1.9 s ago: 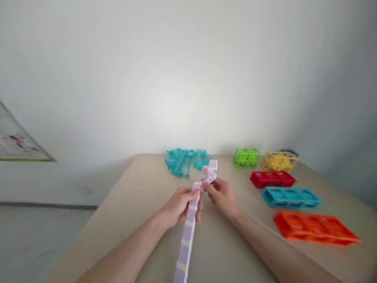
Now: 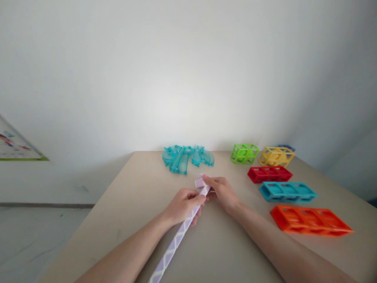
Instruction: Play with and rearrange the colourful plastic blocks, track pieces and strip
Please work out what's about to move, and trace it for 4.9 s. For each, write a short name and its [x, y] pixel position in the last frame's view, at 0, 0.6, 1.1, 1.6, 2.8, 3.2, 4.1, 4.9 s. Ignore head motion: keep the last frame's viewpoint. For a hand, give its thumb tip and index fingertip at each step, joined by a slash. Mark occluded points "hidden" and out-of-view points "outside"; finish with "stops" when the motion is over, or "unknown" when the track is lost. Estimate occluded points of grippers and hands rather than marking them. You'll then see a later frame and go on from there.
purple and white twist strip: [180, 233] [188, 229] [189, 234] [196, 230] [182, 234] [180, 236] [178, 233] [176, 231]
left hand: [207, 196]/[204, 206] [205, 194]/[209, 205] [212, 206]/[207, 216] [206, 212]/[209, 226] [208, 197]/[204, 211] [207, 200]/[202, 211] [211, 202]/[205, 209] [203, 189]/[204, 201]
right hand: [202, 174]/[201, 189] [208, 172]/[202, 188] [204, 176]/[201, 182] [212, 178]/[205, 179] [200, 176]/[211, 192] [201, 180]/[204, 187] [200, 186]/[196, 180] [208, 176]/[204, 180]

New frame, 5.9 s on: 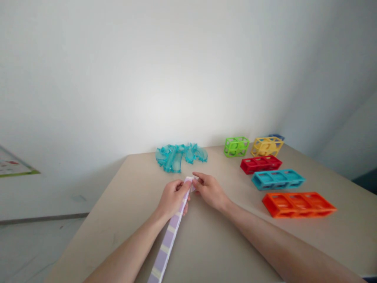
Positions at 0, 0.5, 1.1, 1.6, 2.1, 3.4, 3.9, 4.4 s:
purple and white twist strip: [172, 230] [174, 230] [172, 230] [171, 231] [171, 229] [172, 231] [176, 227] [184, 231]
left hand: [192, 180]/[189, 193] [192, 180]/[189, 191] [192, 181]/[189, 193] [193, 183]/[189, 194] [191, 182]/[190, 193] [187, 179]/[192, 193] [191, 182]/[194, 188] [196, 186]/[196, 202]
right hand: [192, 180]/[191, 172] [191, 179]/[186, 182] [198, 177]/[197, 184] [195, 173]/[200, 188] [197, 171]/[200, 186] [196, 180]/[194, 182] [197, 173]/[190, 177] [191, 178]/[203, 189]

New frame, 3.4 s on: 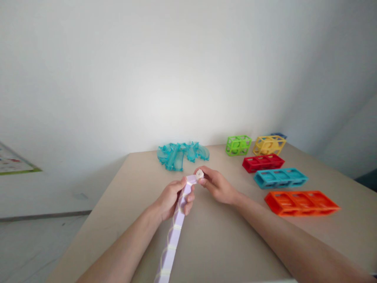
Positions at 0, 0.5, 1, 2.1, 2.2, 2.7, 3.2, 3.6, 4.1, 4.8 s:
purple and white twist strip: [176, 228] [180, 225] [188, 228] [139, 200] [144, 195] [173, 188] [175, 148] [183, 137] [182, 141] [182, 141]
light blue plastic block: [280, 178] [280, 178] [280, 178] [280, 178] [280, 178] [280, 178] [280, 178] [280, 178] [280, 178] [268, 172]
orange plastic block: [301, 203] [301, 203] [301, 203] [301, 203] [301, 203] [301, 203] [301, 203] [301, 203] [301, 203] [281, 186]
left hand: [190, 177]/[195, 191] [194, 180]/[197, 186] [199, 184]/[199, 200] [196, 190]/[193, 186] [194, 192]/[189, 187] [179, 188]/[182, 186] [164, 165]/[163, 151] [160, 166]/[152, 154] [166, 168]/[160, 157] [163, 166]/[156, 157]
right hand: [199, 178]/[197, 181] [200, 172]/[193, 175] [194, 176]/[205, 187] [198, 195]/[192, 189] [201, 190]/[197, 188] [195, 188]/[193, 184] [203, 150]/[199, 147] [198, 135]/[197, 135] [232, 137]/[231, 138] [267, 174]/[263, 158]

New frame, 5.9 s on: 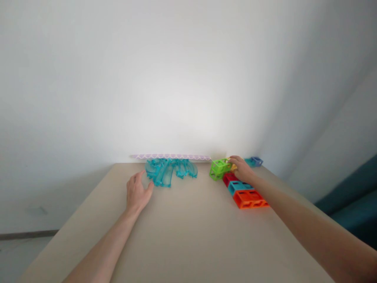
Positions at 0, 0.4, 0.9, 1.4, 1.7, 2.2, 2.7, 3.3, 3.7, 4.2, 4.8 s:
red plastic block: [231, 179] [231, 179] [231, 179] [221, 190] [181, 198] [163, 206] [159, 206] stops
light blue plastic block: [241, 187] [241, 187] [241, 187] [232, 198] [194, 200] [176, 207] stops
orange plastic block: [251, 199] [251, 199] [251, 199] [246, 214] [212, 214] [195, 204] [184, 205] stops
yellow plastic block: [233, 165] [214, 171] [198, 206] [201, 223] [186, 245] [167, 263] stops
green plastic block: [220, 173] [216, 201] [215, 260] [223, 242] [214, 252] [201, 254] [201, 254] [202, 255] [194, 256] stops
green two-cube plastic block: [220, 164] [216, 187] [226, 268] [241, 254] [234, 256] [220, 256] [220, 256] [220, 249] [227, 245] [139, 199] [142, 195]
left hand: [150, 181]/[145, 171] [150, 180]/[146, 171] [173, 204]/[178, 187] [196, 242]/[204, 227] [181, 269]/[190, 249] [179, 209]/[190, 201] [182, 255]/[195, 210] [183, 254]/[197, 221] [183, 233]/[193, 228] [144, 186]/[151, 179] [168, 209]/[179, 202]
right hand: [236, 170]/[226, 164] [217, 178]/[218, 180] [198, 250]/[197, 251] [232, 194]/[226, 189] [190, 198]/[186, 187] [193, 227]/[187, 223] outside/[202, 222] outside/[207, 231] [225, 276]/[216, 222] [149, 202]/[151, 176] outside/[175, 264]

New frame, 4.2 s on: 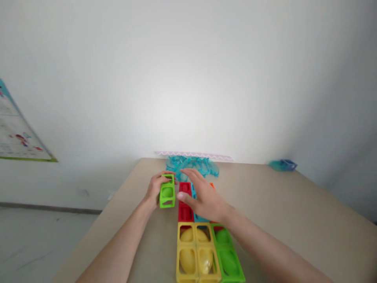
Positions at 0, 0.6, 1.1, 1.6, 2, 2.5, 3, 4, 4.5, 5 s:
green two-cube plastic block: [167, 191] [173, 189] [176, 206] stops
yellow plastic cube: [207, 263] [207, 263] [207, 263] [207, 263] [207, 263] [207, 263] [207, 263] hidden hidden [257, 265]
yellow plastic cube: hidden hidden hidden hidden hidden hidden hidden [183, 269] [211, 273] [239, 277]
left hand: [170, 180]/[175, 175] [194, 204]/[205, 198] [199, 233]/[216, 220] [194, 202]/[184, 176] [193, 202]/[188, 178] [203, 226]/[214, 212] [199, 267]/[217, 222] [196, 235]/[221, 254] [208, 262]/[223, 249] [213, 272]/[228, 248]
right hand: [178, 195]/[179, 172] [207, 280]/[204, 255] outside/[206, 265] [195, 190]/[189, 183] [194, 191]/[188, 183] [209, 258]/[207, 238] outside/[202, 244] unknown

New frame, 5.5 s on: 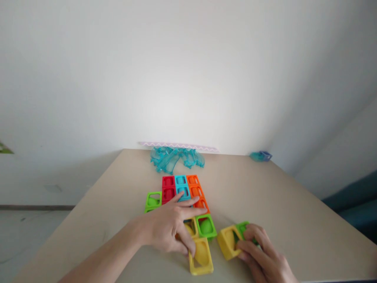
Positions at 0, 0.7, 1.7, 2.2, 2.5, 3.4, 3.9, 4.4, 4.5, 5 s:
red plastic block: [168, 192] [168, 192] [168, 192] [168, 192] [168, 192] [175, 207] [170, 209] [188, 217] [188, 217] [191, 202]
light blue plastic block: [183, 193] [183, 193] [183, 193] [183, 193] [183, 193] [186, 202] [183, 204] [200, 208] [199, 206] [200, 197]
orange plastic block: [197, 194] [197, 194] [197, 194] [197, 194] [197, 194] [203, 204] [202, 200] [220, 207] [219, 206] [219, 194]
yellow plastic block: [186, 229] [186, 229] [186, 229] [186, 229] [186, 229] [187, 244] [176, 241] [198, 244] [198, 241] [203, 229]
green two-cube plastic block: [153, 202] [153, 202] [153, 202] [153, 202] [153, 202] [162, 227] [155, 222] [174, 224] [175, 223] [180, 209]
yellow plastic cube: [230, 242] [206, 182] [209, 186] [209, 186] [208, 188] [206, 186] [206, 187] [201, 185] [198, 184] [198, 181]
green plastic cube: [244, 232] [214, 179] [221, 186] [221, 186] [220, 187] [217, 183] [217, 184] [214, 186] [210, 182] [211, 181]
yellow plastic cube: [201, 256] [201, 258] [210, 258] hidden hidden hidden hidden hidden hidden hidden
left hand: [191, 257]/[200, 255] [188, 269]/[201, 259] [204, 190]/[211, 190] [212, 188]/[220, 174] [215, 194]/[222, 184] [210, 183]/[214, 183] [210, 185]/[214, 184] [206, 185]/[211, 179] [202, 180]/[203, 172] [196, 181]/[192, 186]
right hand: [244, 251]/[238, 248] [209, 184]/[207, 187] [164, 253]/[156, 208] [166, 259]/[157, 210] [164, 259]/[157, 212] [168, 251]/[156, 221] [164, 252]/[161, 207] [188, 246]/[177, 213] [190, 242]/[180, 212] [195, 245]/[183, 198]

